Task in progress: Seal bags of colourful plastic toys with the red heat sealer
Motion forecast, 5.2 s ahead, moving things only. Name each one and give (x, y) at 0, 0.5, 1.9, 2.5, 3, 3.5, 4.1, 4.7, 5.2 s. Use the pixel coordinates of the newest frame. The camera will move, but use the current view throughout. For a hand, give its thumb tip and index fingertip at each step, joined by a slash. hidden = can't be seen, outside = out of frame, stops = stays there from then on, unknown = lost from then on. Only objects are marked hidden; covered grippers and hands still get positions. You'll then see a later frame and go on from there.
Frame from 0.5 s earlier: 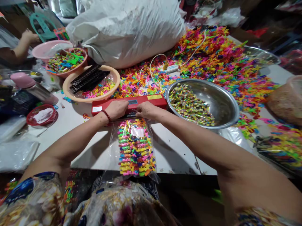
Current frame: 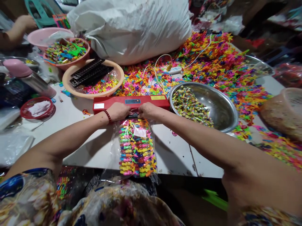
clear bag of colourful toys: (137, 147) (137, 147) (79, 159) (29, 149) stops
clear bag of colourful toys: hidden hidden (33, 188) (33, 188) (30, 208) hidden (121, 181) (128, 175) (131, 167)
right hand: (139, 117)/(140, 116) (139, 116)/(140, 115) (82, 170)/(99, 143) (50, 157)/(72, 134) (56, 206)/(56, 205) unknown

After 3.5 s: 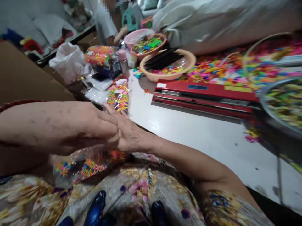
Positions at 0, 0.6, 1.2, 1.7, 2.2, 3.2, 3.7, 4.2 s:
clear bag of colourful toys: (87, 164) (178, 132) (181, 138) (183, 136) (181, 136) (179, 138) (185, 136) (189, 135)
left hand: (109, 142)/(100, 141) (190, 92)/(196, 82) (182, 105)/(183, 105) (188, 92)/(187, 90) (192, 99)/(181, 98) (186, 99)/(184, 102) (176, 99)/(175, 103) (177, 102)/(175, 103)
right hand: (99, 148)/(94, 110) (211, 99)/(204, 104) (211, 105)/(209, 105) (220, 107)/(217, 110) (220, 111)/(233, 119) (215, 107)/(211, 114) (220, 107)/(218, 114) (218, 107)/(216, 112)

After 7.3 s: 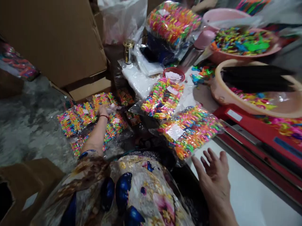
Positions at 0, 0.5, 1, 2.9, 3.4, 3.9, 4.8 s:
clear bag of colourful toys: hidden hidden outside (233, 201) (230, 184) (237, 188) (243, 190)
right hand: (194, 158)/(208, 147) outside unknown

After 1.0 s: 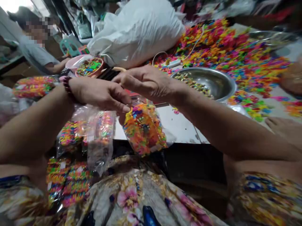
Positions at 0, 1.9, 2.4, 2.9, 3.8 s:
clear bag of colourful toys: (143, 127) (143, 132) (143, 125) (144, 124) (146, 122)
left hand: (113, 89)/(112, 95) (135, 107)/(134, 108) (128, 105)/(129, 106) (131, 106)/(130, 108) (129, 109)/(127, 109)
right hand: (122, 77)/(127, 97) (155, 102)/(155, 102) (156, 101)/(156, 104) (156, 101)/(157, 103) (145, 100)/(146, 100)

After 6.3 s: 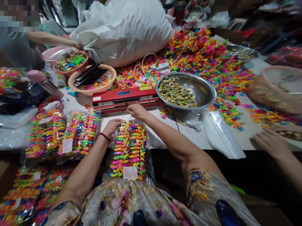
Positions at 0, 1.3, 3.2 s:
clear bag of colourful toys: (128, 151) (142, 155) outside
clear plastic offcut: hidden (125, 144) outside
left hand: (127, 121)/(124, 122) (136, 128)/(135, 128) outside
right hand: (128, 109)/(128, 112) (160, 139)/(157, 134) outside

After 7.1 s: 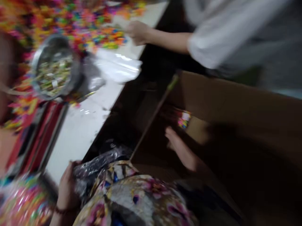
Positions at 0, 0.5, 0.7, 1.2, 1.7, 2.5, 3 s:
clear bag of colourful toys: (26, 204) (26, 204) (26, 204) (25, 217) outside (168, 124) (176, 141)
clear plastic offcut: hidden outside outside (65, 225) (59, 223) (156, 161) (164, 172)

